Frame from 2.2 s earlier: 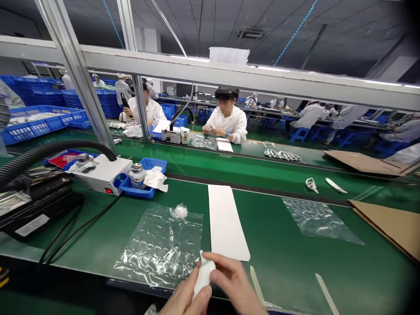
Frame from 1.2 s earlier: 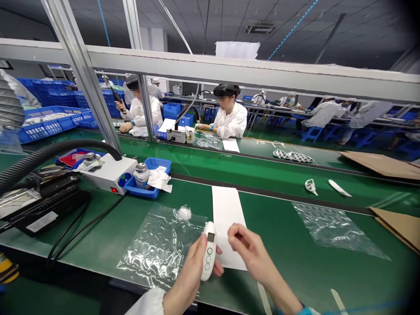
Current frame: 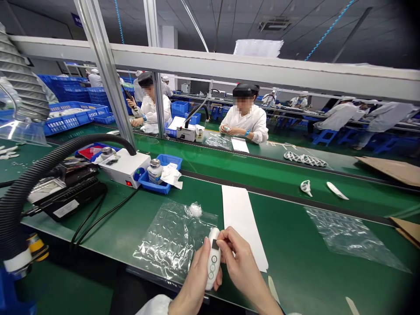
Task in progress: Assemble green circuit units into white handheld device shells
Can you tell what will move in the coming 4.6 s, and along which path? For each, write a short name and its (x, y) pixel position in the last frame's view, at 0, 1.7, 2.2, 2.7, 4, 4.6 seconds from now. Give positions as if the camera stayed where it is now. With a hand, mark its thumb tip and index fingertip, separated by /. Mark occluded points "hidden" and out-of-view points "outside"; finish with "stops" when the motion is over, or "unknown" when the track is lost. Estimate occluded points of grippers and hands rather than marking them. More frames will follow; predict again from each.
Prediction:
white handheld thermometer: (213, 258) (220, 155) stops
white device body with green circuit board: (306, 187) (282, 177) (292, 177) (236, 210) (166, 266) (69, 292)
white front shell with display window and buttons: (337, 191) (337, 191) (304, 156) (232, 200) (169, 274) (133, 268)
right hand: (220, 239)/(220, 250) (276, 178)/(283, 178) (293, 181)/(298, 183) (243, 228)/(236, 219) (187, 257)/(190, 270) (193, 207)/(196, 213)

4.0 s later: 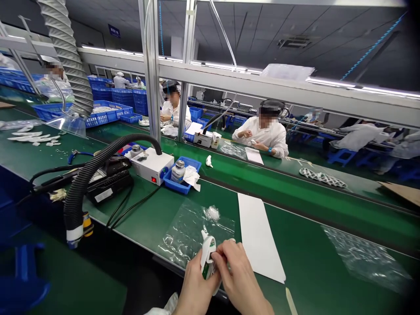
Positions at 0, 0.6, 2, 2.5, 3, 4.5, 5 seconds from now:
white device body with green circuit board: (207, 254) (146, 256) (147, 261) (149, 261) (36, 280) (23, 300) (35, 314)
white front shell with display window and buttons: (211, 260) (163, 254) (154, 259) (159, 257) (88, 268) (66, 295) (83, 299)
left hand: (223, 263)/(221, 255) (172, 254)/(166, 266) (176, 260)/(171, 264) (176, 261)/(173, 259) (71, 262)/(100, 255) (72, 265)/(92, 268) (85, 277)/(104, 266)
right hand: (216, 252)/(218, 264) (213, 209)/(216, 216) (179, 238)/(182, 247) (176, 244)/(186, 245) (150, 247)/(146, 252) (124, 262)/(109, 280) unknown

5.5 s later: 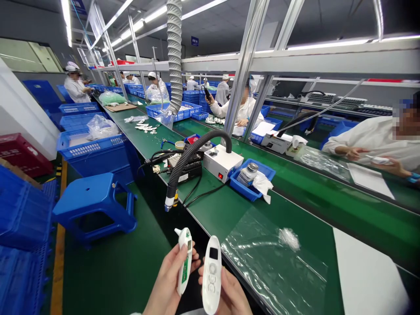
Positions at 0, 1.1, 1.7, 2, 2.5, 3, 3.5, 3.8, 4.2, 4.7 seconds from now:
white device body with green circuit board: (185, 260) (254, 289) outside outside outside outside outside outside outside outside
white front shell with display window and buttons: (212, 275) (261, 291) outside outside outside outside outside outside outside outside
left hand: (189, 245)/(191, 242) (257, 278)/(253, 267) outside outside outside (378, 305)/outside (353, 303)/outside (357, 305)/outside (351, 303)/outside outside
right hand: (221, 266)/(204, 265) (250, 292)/(248, 281) outside outside outside outside outside outside outside outside

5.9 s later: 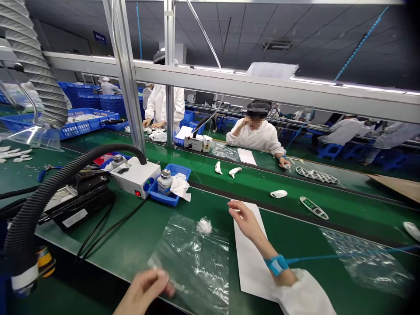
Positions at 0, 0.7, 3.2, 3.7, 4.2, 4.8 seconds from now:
empty clear plastic film sheet: (194, 261) (231, 253) hidden hidden hidden hidden
clear sheet with a grid of display lenses: hidden hidden (251, 65) hidden hidden (185, 274)
left hand: (172, 260)/(178, 271) (229, 233)/(224, 219) unknown
right hand: (230, 208)/(227, 206) (235, 297)/(270, 244) (253, 57)/(257, 52) unknown

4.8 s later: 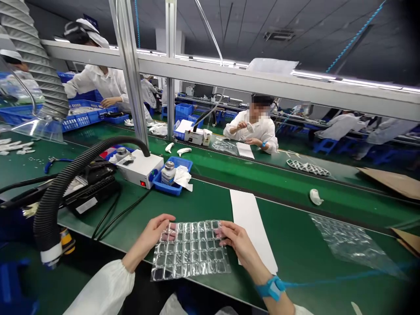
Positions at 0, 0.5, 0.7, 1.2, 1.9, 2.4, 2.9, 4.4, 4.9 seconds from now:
left hand: (173, 218)/(175, 220) (172, 216)/(173, 217) (171, 215)/(172, 216) (190, 226)/(193, 225) (206, 252)/(210, 238) (206, 251)/(210, 238) (190, 241)/(201, 238) (187, 254)/(194, 256) (186, 255)/(194, 258)
right hand: (221, 226)/(219, 225) (216, 223)/(218, 226) (218, 224)/(219, 227) (217, 227)/(216, 232) (216, 224)/(216, 230) (221, 236)/(212, 240) (220, 258)/(216, 268) (230, 236)/(229, 242) (212, 224)/(213, 232)

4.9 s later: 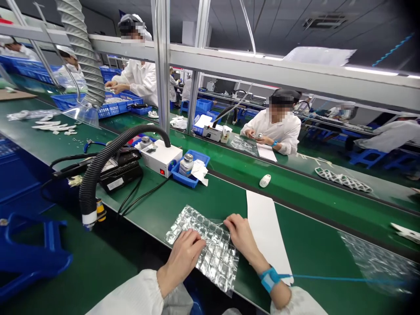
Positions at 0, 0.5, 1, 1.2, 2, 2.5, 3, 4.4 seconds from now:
clear sheet with a grid of display lenses: (204, 248) (205, 248) (205, 246) (203, 244) (206, 242) (205, 239) stops
white device body with green circuit board: (265, 181) (265, 181) (265, 181) (265, 181) (265, 181) (236, 163) (234, 170) (220, 226)
left hand: (199, 244)/(206, 249) (198, 243)/(205, 248) (205, 248)/(210, 242) (205, 248)/(212, 242) (200, 240)/(207, 231) (185, 210)/(188, 212) (191, 206)/(194, 206) (217, 232)/(218, 227)
right hand: (226, 220)/(227, 228) (199, 215)/(202, 219) (215, 215)/(216, 219) (219, 257)/(223, 250) (229, 268)/(218, 245) (230, 176)/(224, 171) (241, 167)/(236, 168) (235, 226)/(239, 240)

